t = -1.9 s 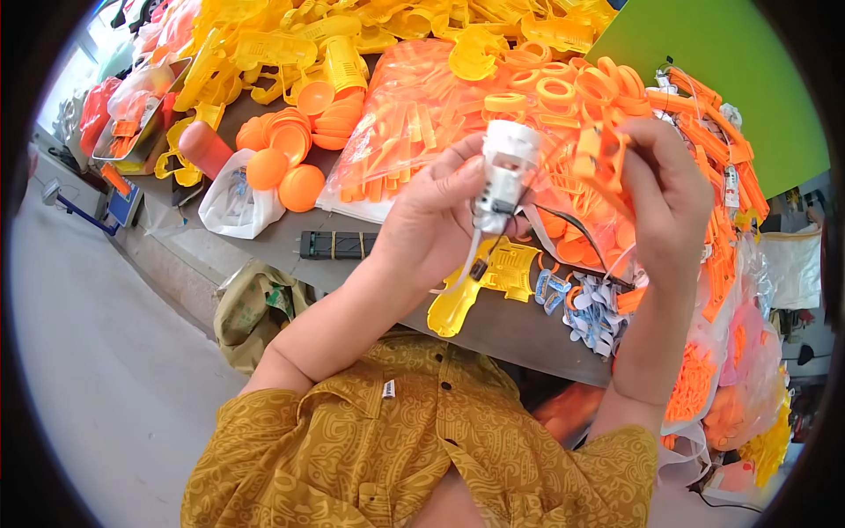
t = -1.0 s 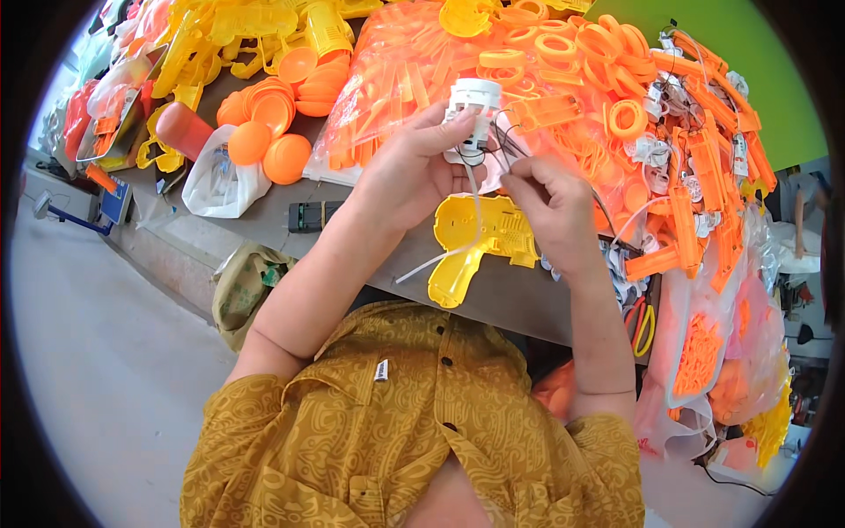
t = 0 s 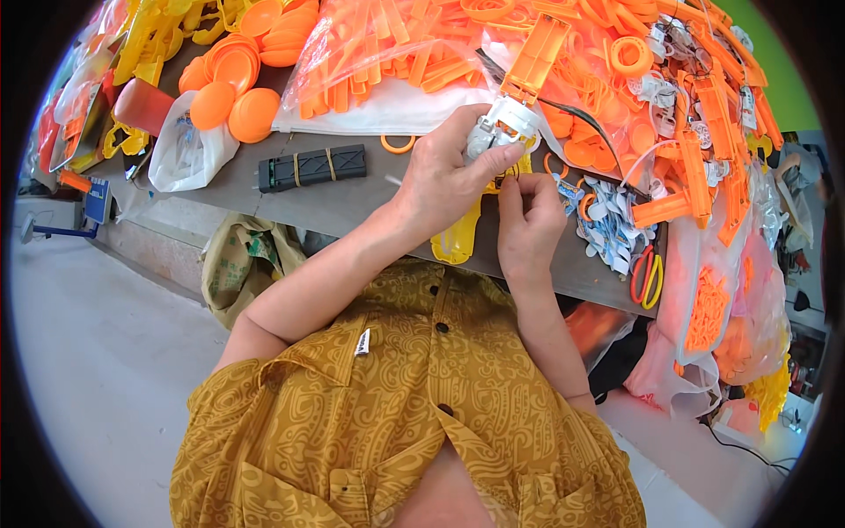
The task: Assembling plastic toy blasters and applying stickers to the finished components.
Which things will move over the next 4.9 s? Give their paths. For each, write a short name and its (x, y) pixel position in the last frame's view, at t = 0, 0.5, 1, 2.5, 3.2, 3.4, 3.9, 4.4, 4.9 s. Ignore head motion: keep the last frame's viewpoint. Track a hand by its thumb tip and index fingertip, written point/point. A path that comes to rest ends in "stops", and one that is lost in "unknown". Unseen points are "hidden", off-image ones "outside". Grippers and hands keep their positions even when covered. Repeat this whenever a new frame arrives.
white motor mechanism with tube: (506, 128) (519, 130) (519, 134) (534, 155) (505, 154) (501, 157) (493, 161) stops
orange battery holder: (535, 58) (535, 58) (535, 58) hidden (419, 174) (424, 169) (415, 169) (425, 166) (435, 163)
yellow blaster half shell: (461, 227) (461, 227) (461, 227) (461, 227) (461, 227) (461, 227) (461, 227) (461, 227) (442, 186)
left hand: (516, 153)/(496, 117) (527, 153)/(516, 116) (525, 156)/(511, 115) (510, 92)/(540, 88) (433, 184)/(454, 128) (425, 186)/(446, 151) (423, 181)/(420, 153) (422, 178)/(416, 161) (432, 176)/(427, 152)
right hand: (507, 176)/(512, 189) (507, 176)/(516, 165) (502, 201)/(506, 177) (568, 153)/(556, 119) (529, 158)/(528, 138) (526, 161)/(527, 141) (517, 165)/(519, 142) (503, 170)/(511, 145) (500, 171)/(513, 150)

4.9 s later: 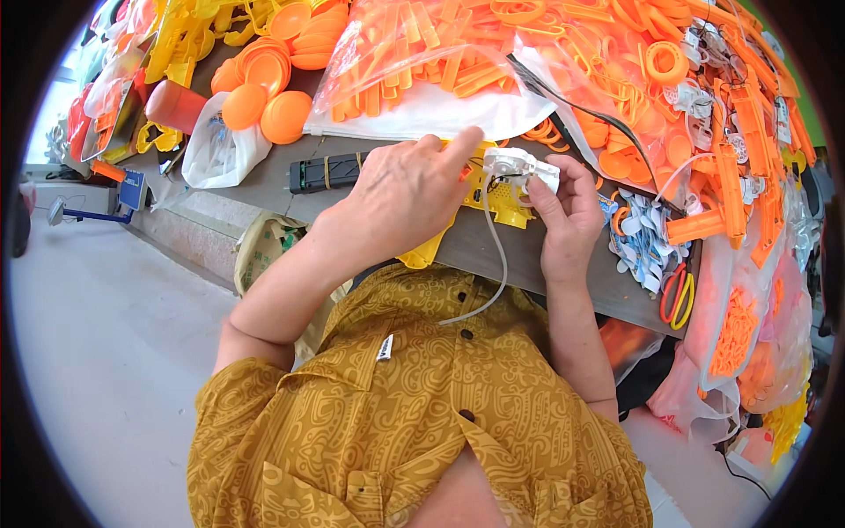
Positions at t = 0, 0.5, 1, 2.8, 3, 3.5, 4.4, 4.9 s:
white motor mechanism with tube: (520, 169) (520, 169) (518, 169) (521, 167) (517, 165) (523, 181) (465, 129) (470, 115)
orange battery holder: (466, 170) (447, 182) (448, 178) (433, 263) (433, 263) (433, 263) (413, 210) (415, 201)
yellow blaster half shell: (473, 194) (474, 182) (473, 180) (494, 201) (494, 201) (494, 201) (486, 169) (479, 155)
left hand: (464, 183)/(459, 158) (446, 174)/(447, 141) (451, 167)/(447, 142) (484, 195)/(487, 187) (478, 195)/(487, 187) (477, 191)/(513, 155) (453, 161)/(468, 105) (441, 149)/(465, 98)
right hand: (533, 180)/(547, 159) (535, 183)/(546, 159) (533, 184)/(545, 160) (511, 153)/(522, 137) (511, 156)/(522, 139) (514, 194)/(528, 140) (492, 198)/(505, 113) (479, 185)/(502, 94)

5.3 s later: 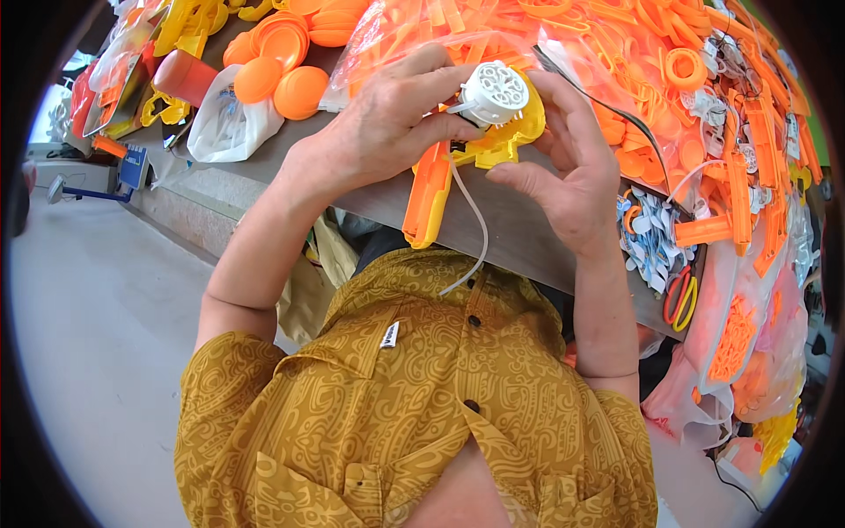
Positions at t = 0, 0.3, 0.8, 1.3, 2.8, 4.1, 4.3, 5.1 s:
white motor mechanism with tube: (494, 94) (486, 92) (493, 99) (469, 98) (550, 153) stops
orange battery holder: (429, 182) (433, 185) (431, 188) (441, 202) (484, 184) stops
yellow blaster half shell: (494, 137) (493, 136) (488, 140) (475, 148) (510, 176) stops
red and yellow scissors: (681, 297) (681, 297) (681, 297) (681, 297) (681, 297) (697, 314) (700, 346) (568, 354)
left hand: (463, 133)/(488, 84) (453, 134)/(481, 85) (458, 135)/(485, 79) (449, 143)/(468, 82) (481, 192)/(509, 145) (495, 323)/(496, 309) (498, 323)/(497, 313) (504, 309)/(496, 312)
right hand: (493, 170)/(526, 79) (496, 166)/(528, 76) (490, 165)/(526, 75) (460, 172)/(521, 82) (517, 252)/(529, 252) (688, 329)/(706, 320) (687, 342)/(708, 333) (538, 362)/(565, 314)

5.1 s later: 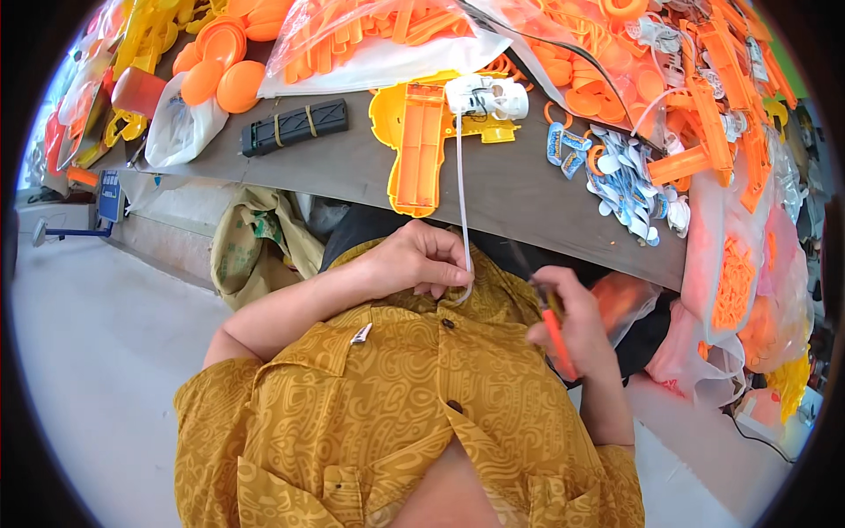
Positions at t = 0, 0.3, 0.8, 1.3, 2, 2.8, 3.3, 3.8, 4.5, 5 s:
red and yellow scissors: (548, 314) (509, 304) (508, 303) (611, 296) (685, 276) (667, 257) stops
left hand: (471, 276)/(464, 281) (472, 274)/(466, 277) (474, 277)/(467, 277) (402, 260)/(404, 250) (182, 107)/(181, 97) (450, 250)/(464, 240) (501, 211)/(507, 200) (499, 186)/(497, 176) (506, 182)/(505, 169) (485, 179)/(490, 168)
right hand: (519, 330)/(540, 273) (489, 327)/(503, 283) (487, 326)/(500, 283) (597, 286)/(603, 255) (678, 252)/(692, 252) (671, 249)/(684, 242) (515, 209)/(524, 209) (592, 171)/(586, 175) (708, 223)/(706, 220) (706, 234)/(701, 227)

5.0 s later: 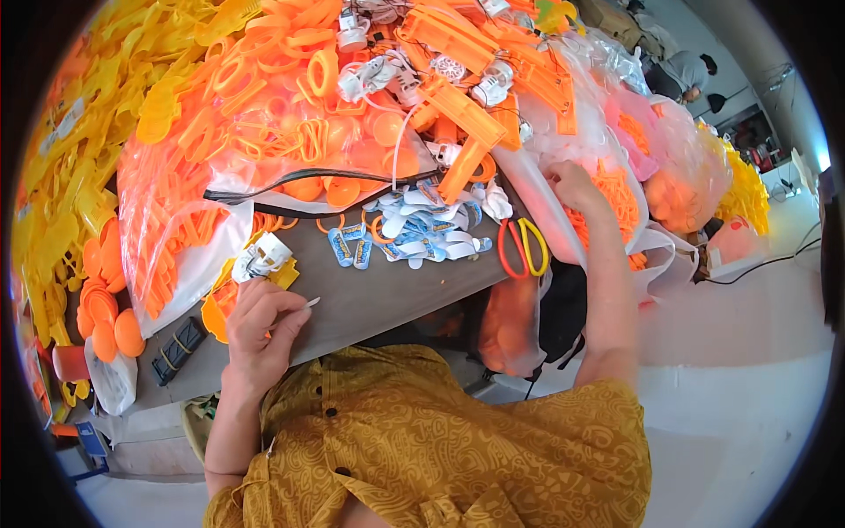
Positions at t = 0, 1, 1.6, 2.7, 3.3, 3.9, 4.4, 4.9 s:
translucent round cap: hidden (318, 273) (307, 282) (274, 310) (274, 297) (275, 286) (283, 290) (271, 277)
left hand: (303, 315)/(297, 309) (295, 302)/(291, 297) (291, 303)/(289, 301) (299, 330)/(272, 286) (294, 315)/(293, 295) (280, 305)/(267, 270) (285, 310)/(276, 274) (279, 294)/(264, 261)
right hand: (552, 183)/(544, 179) (335, 266)/(323, 264) (313, 298)/(296, 260) (302, 322)/(287, 291) (296, 305)/(296, 306) (320, 250)/(318, 263) (292, 289)/(302, 299) (314, 270)/(309, 262)

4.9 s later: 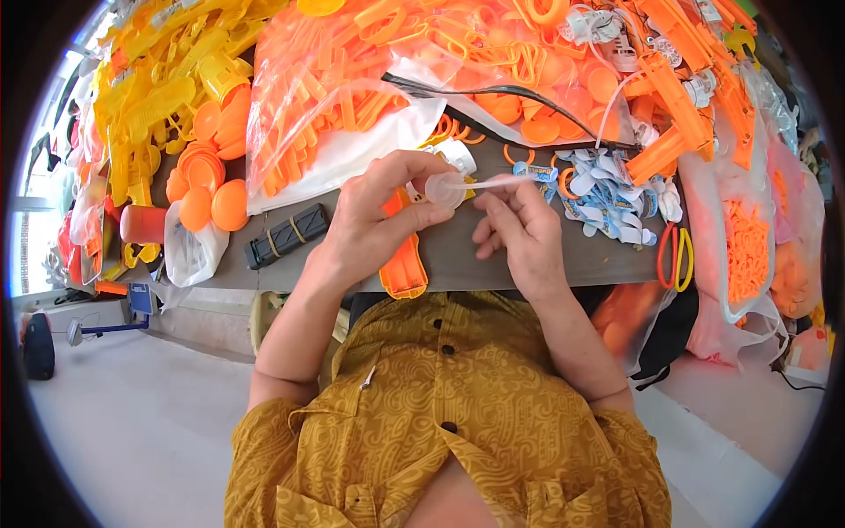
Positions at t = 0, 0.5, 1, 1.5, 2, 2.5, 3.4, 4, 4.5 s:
white motor mechanism with tube: (450, 157) (450, 157) (450, 157) (450, 157) (443, 158) (438, 164) (463, 169) stops
orange battery holder: (403, 251) (403, 251) (403, 251) (403, 251) (394, 267) (391, 275) (405, 237) stops
yellow blaster half shell: (403, 271) (403, 271) (403, 271) (403, 271) (452, 193) (448, 200) (431, 204) stops
translucent round cap: (445, 190) (446, 190) (450, 209) (455, 193) (448, 188) (446, 194) (454, 205) (483, 205) (481, 197)
left hand: (446, 211)/(443, 170) (449, 215)/(443, 172) (441, 219)/(445, 184) (445, 201)/(452, 181) (436, 196)/(455, 174) (436, 200)/(448, 181) (420, 221)/(432, 197) (420, 233)/(420, 178) (428, 248)/(422, 190)
right hand: (489, 198)/(483, 189) (463, 196)/(457, 211) (467, 202)/(476, 195) (490, 202)/(480, 184) (480, 208)/(459, 188) (477, 215)/(454, 191) (502, 188)/(471, 187) (482, 214)/(505, 169) (465, 224)/(462, 193)

